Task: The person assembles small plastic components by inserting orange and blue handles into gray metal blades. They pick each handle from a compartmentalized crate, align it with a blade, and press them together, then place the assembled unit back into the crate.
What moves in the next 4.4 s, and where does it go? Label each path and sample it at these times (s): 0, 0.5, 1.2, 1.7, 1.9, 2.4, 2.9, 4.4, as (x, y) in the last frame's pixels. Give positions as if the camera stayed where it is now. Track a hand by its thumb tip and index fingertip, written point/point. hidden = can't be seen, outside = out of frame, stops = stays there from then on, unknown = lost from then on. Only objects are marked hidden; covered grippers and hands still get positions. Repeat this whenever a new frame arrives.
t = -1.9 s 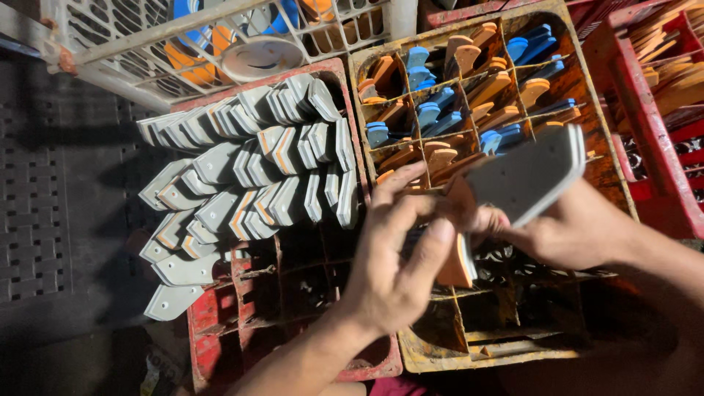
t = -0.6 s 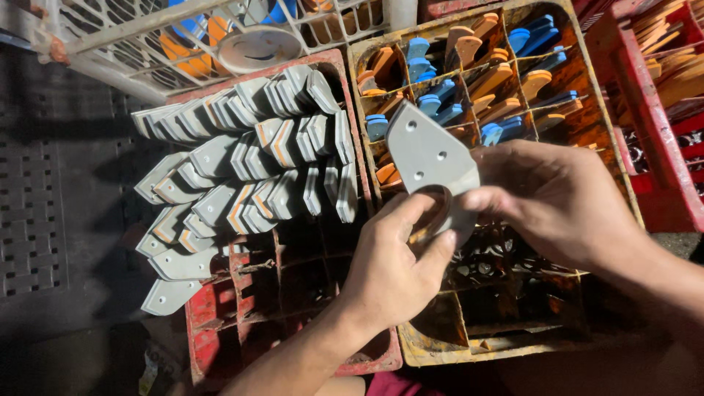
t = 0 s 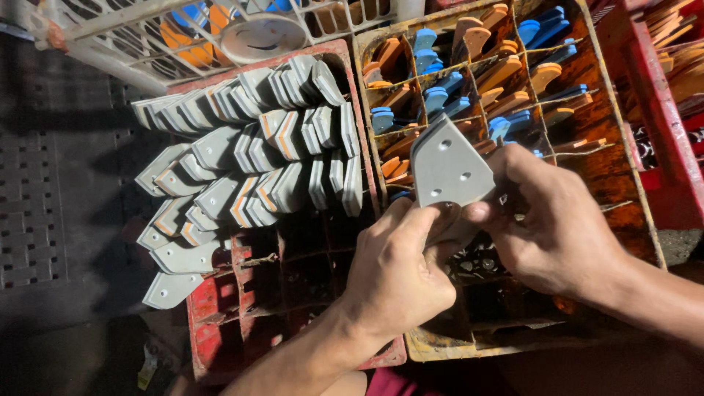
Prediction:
gray blade stack with orange backing handle: (451, 185) (441, 168) (431, 180) (438, 170) (442, 173) (448, 179) (443, 180) (468, 202)
orange curved handle: hidden hidden (481, 187) (483, 212) (470, 209) (461, 221) (462, 231) (470, 252)
left hand: (431, 249)/(445, 207) (450, 220)/(452, 182) (449, 214)/(450, 192) (452, 212)/(457, 194) (454, 214)/(457, 192) (454, 218)/(456, 197) (459, 227)/(464, 203) (481, 240)/(482, 196)
right hand: (475, 210)/(490, 202) (488, 177)/(471, 146) (515, 153)/(503, 148) (511, 188)/(507, 159) (494, 198)/(484, 148) (477, 204)/(459, 162) (480, 200)/(464, 168) (488, 204)/(456, 173)

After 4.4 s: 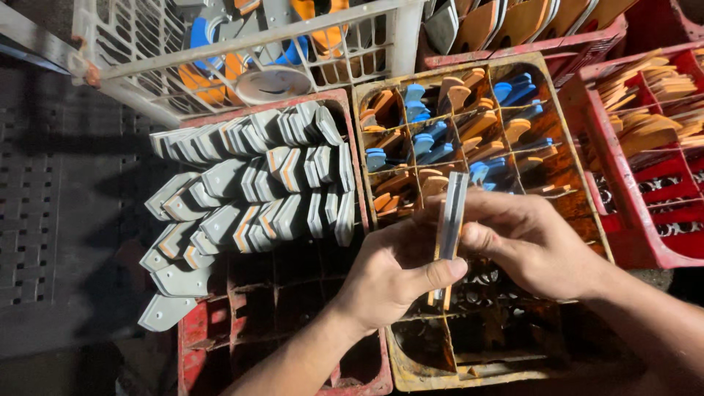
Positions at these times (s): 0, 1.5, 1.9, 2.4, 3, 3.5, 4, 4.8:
gray blade stack with orange backing handle: (449, 231) (524, 284) (560, 206) outside hidden hidden hidden hidden
orange curved handle: (451, 275) (521, 340) (519, 277) outside hidden hidden hidden hidden
left hand: (460, 265)/(461, 227) (482, 239)/(520, 265) (447, 177)/(506, 207) outside (341, 298)/(320, 270) (281, 310)/(258, 287) (283, 325)/(263, 299) (114, 367)/(90, 348)
right hand: (466, 234)/(438, 206) (589, 216)/(509, 255) (661, 131)/(523, 170) (571, 130)/(566, 132) (552, 147)/(556, 142) (526, 152)/(528, 148) (513, 167)/(513, 161) (451, 211)/(450, 202)

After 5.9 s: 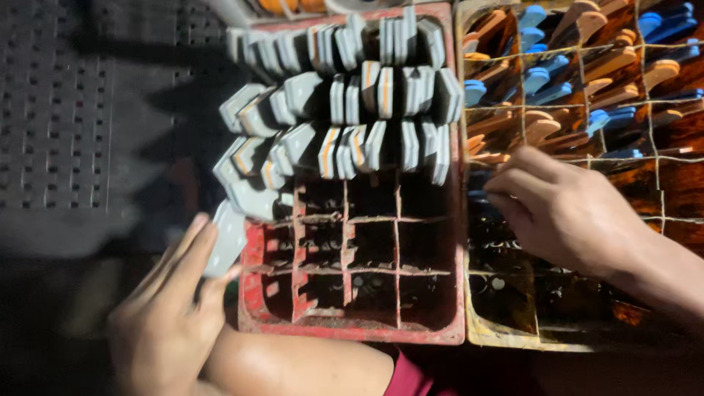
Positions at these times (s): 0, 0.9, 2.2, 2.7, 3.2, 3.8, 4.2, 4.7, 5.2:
gray blade stack: (225, 238) (225, 238) (225, 238) (225, 238) (227, 251) (494, 259) (681, 148) (584, 153) (564, 160)
blue curved handle: hidden (583, 141) (669, 174) (614, 175) (619, 199) (627, 240) outside (659, 178) (626, 193)
blue curved handle: hidden (505, 211) (486, 181) (474, 199) (474, 199) (474, 199) hidden hidden hidden
left hand: (228, 268)/(206, 230) (256, 255)/(218, 214) (508, 239)/(528, 191) (245, 273)/(198, 218) (249, 266)/(209, 237) (504, 312)/(476, 206) (703, 222)/(673, 154) (590, 197)/(597, 195) (581, 191)/(586, 195)
right hand: (495, 205)/(491, 195) (653, 144)/(641, 132) outside/(677, 137) (618, 171)/(582, 161) unknown

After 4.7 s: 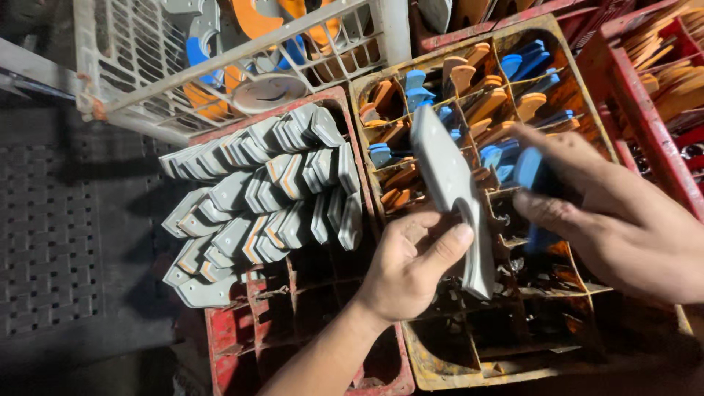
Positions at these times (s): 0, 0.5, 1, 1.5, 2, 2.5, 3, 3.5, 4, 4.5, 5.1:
gray blade stack: (454, 192) (437, 203) (443, 202) (450, 199) (462, 196) (441, 175) (441, 180) (439, 179) (440, 176) (437, 178) (457, 158)
blue curved handle: (532, 198) (509, 216) (483, 236) (481, 241) (480, 236) (472, 225) (473, 225) (472, 229) (472, 232) (471, 243) (482, 225)
left hand: (465, 232)/(479, 225) (455, 229)/(469, 228) (460, 231)/(469, 217) (465, 234)/(473, 200) (475, 251)/(486, 213) (470, 239)/(479, 222) (470, 243)/(479, 220) (463, 247)/(471, 206) (465, 244)/(476, 215) (465, 256)/(473, 211) (476, 253)/(481, 243)
right hand: (533, 209)/(514, 133) (511, 223)/(494, 179) (486, 234)/(479, 208) (487, 234)/(473, 207) (484, 224)/(473, 204) (495, 291)/(463, 178) (489, 297)/(465, 178) (485, 302)/(463, 176) (483, 306)/(465, 171) (501, 272)/(473, 175) (494, 228)/(499, 205)

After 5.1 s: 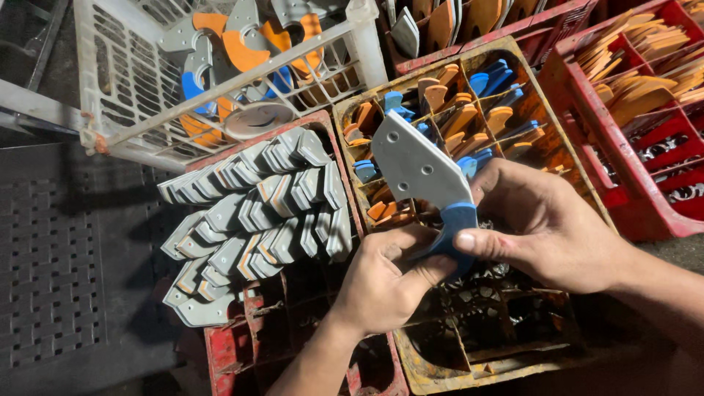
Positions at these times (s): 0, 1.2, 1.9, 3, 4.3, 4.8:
gray blade stack: (429, 176) (451, 174) (459, 172) (200, 207) (262, 165) (261, 165)
blue curved handle: (454, 236) (454, 251) (458, 236) (293, 257) (305, 219) (307, 220)
left hand: (450, 263)/(455, 253) (479, 301)/(448, 236) (471, 272)/(428, 259) (346, 228)/(304, 195) (336, 221)/(301, 198) (338, 220)/(302, 194)
right hand: (464, 238)/(468, 217) (476, 242)/(490, 234) (480, 225)/(459, 197) (443, 245)/(428, 224) (409, 275)/(385, 259) (433, 224)/(426, 206)

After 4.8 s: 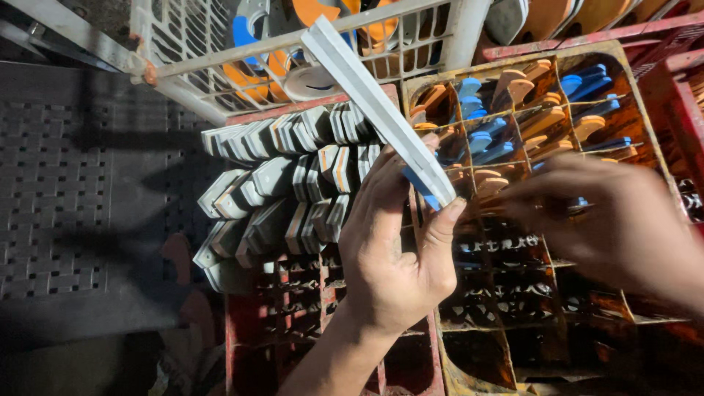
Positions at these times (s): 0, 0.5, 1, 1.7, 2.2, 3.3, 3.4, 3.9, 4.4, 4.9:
gray blade stack: (383, 114) (387, 112) (397, 113) (477, 115) (480, 150) (497, 119) (473, 135) (484, 141) (417, 125) (418, 124)
blue curved handle: (421, 188) (425, 187) (428, 188) (461, 202) (469, 192) (472, 187) (480, 200) (489, 218) (435, 205) (438, 209)
blue curved handle: hidden hidden hidden (511, 224) (525, 245) (544, 226) (550, 228) (548, 226) (504, 238) (507, 251)
left hand: (456, 194)/(426, 157) (459, 193)/(430, 157) (458, 198)/(432, 165) (488, 229)/(494, 188) (496, 224)/(501, 198) (495, 218)/(511, 183) (511, 229)/(507, 190) (522, 233)/(487, 196) (473, 228)/(438, 214) (477, 228)/(439, 204)
right hand: (514, 220)/(509, 199) (476, 281)/(473, 261) (472, 269)/(482, 273) (562, 229)/(567, 228) (576, 226)/(549, 185) (583, 198)/(560, 169) (582, 198)/(558, 172) (578, 202)/(566, 188) (533, 253)/(523, 223) (542, 277)/(525, 254)

